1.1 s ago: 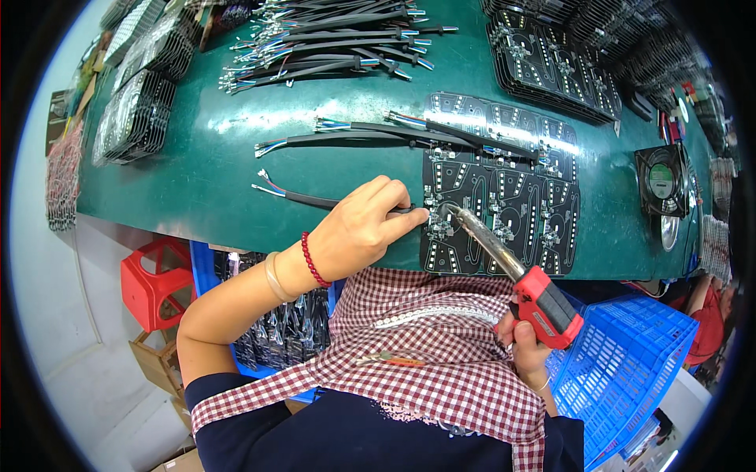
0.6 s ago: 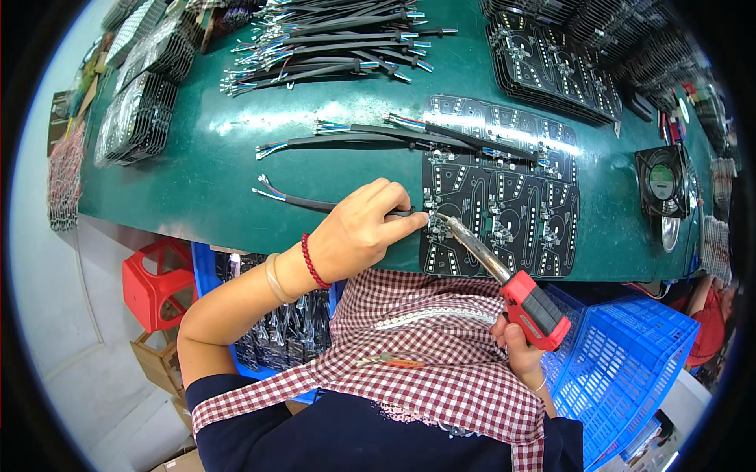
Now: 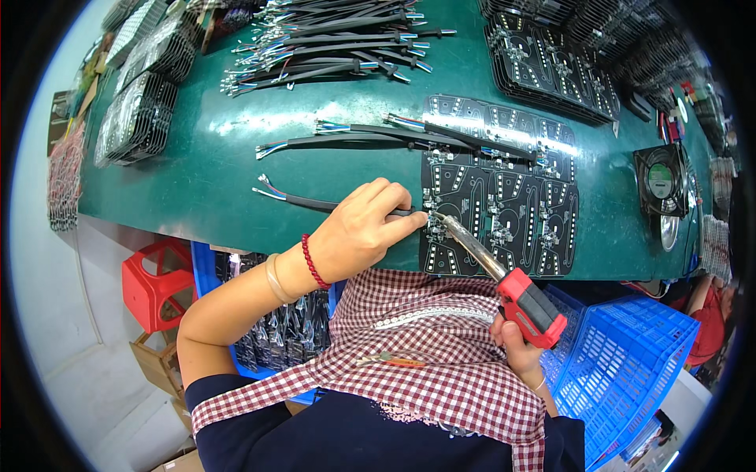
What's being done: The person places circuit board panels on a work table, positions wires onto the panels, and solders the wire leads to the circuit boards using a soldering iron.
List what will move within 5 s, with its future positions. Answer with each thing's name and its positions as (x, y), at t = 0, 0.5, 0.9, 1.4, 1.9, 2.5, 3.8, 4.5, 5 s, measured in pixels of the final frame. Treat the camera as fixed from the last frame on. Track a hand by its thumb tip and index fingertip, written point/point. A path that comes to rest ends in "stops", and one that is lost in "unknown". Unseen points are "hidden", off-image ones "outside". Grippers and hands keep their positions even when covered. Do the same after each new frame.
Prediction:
red soldering gun: (512, 286) (522, 291) (512, 289) (512, 288) (516, 290) (512, 291) (512, 292) (517, 288) (544, 283)
right hand: (498, 324)/(495, 325) (504, 329)/(503, 328) (499, 327)/(496, 324) (499, 329)/(496, 319) (506, 332)/(499, 322) (497, 331)/(494, 334) (496, 332)/(496, 336) (507, 330)/(502, 320) (536, 324)/(527, 300)

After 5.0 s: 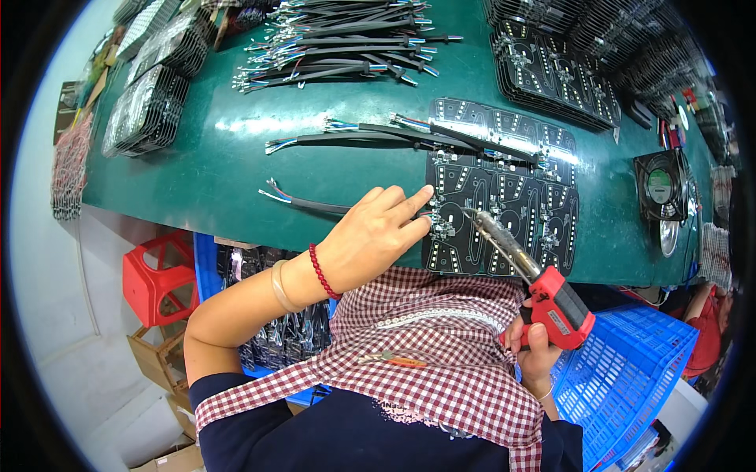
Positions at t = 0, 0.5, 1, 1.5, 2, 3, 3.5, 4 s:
red soldering gun: (543, 284) (578, 278) (597, 282) (577, 294) (547, 294) (543, 301) stops
black sleeved cable: hidden (334, 66) (325, 11) (383, 209) stops
left hand: (400, 232)/(423, 220) (335, 68)/(335, 58) (342, 27)/(358, 5) (448, 234)/(479, 224) (451, 238)/(476, 218) (457, 235)/(475, 220) (452, 239)/(479, 221) (454, 238)/(480, 222)
right hand: (535, 325)/(527, 301) (568, 321)/(557, 292) (586, 319)/(576, 295) (568, 331)/(560, 308) (538, 331)/(531, 315) (532, 335)/(523, 331) stops

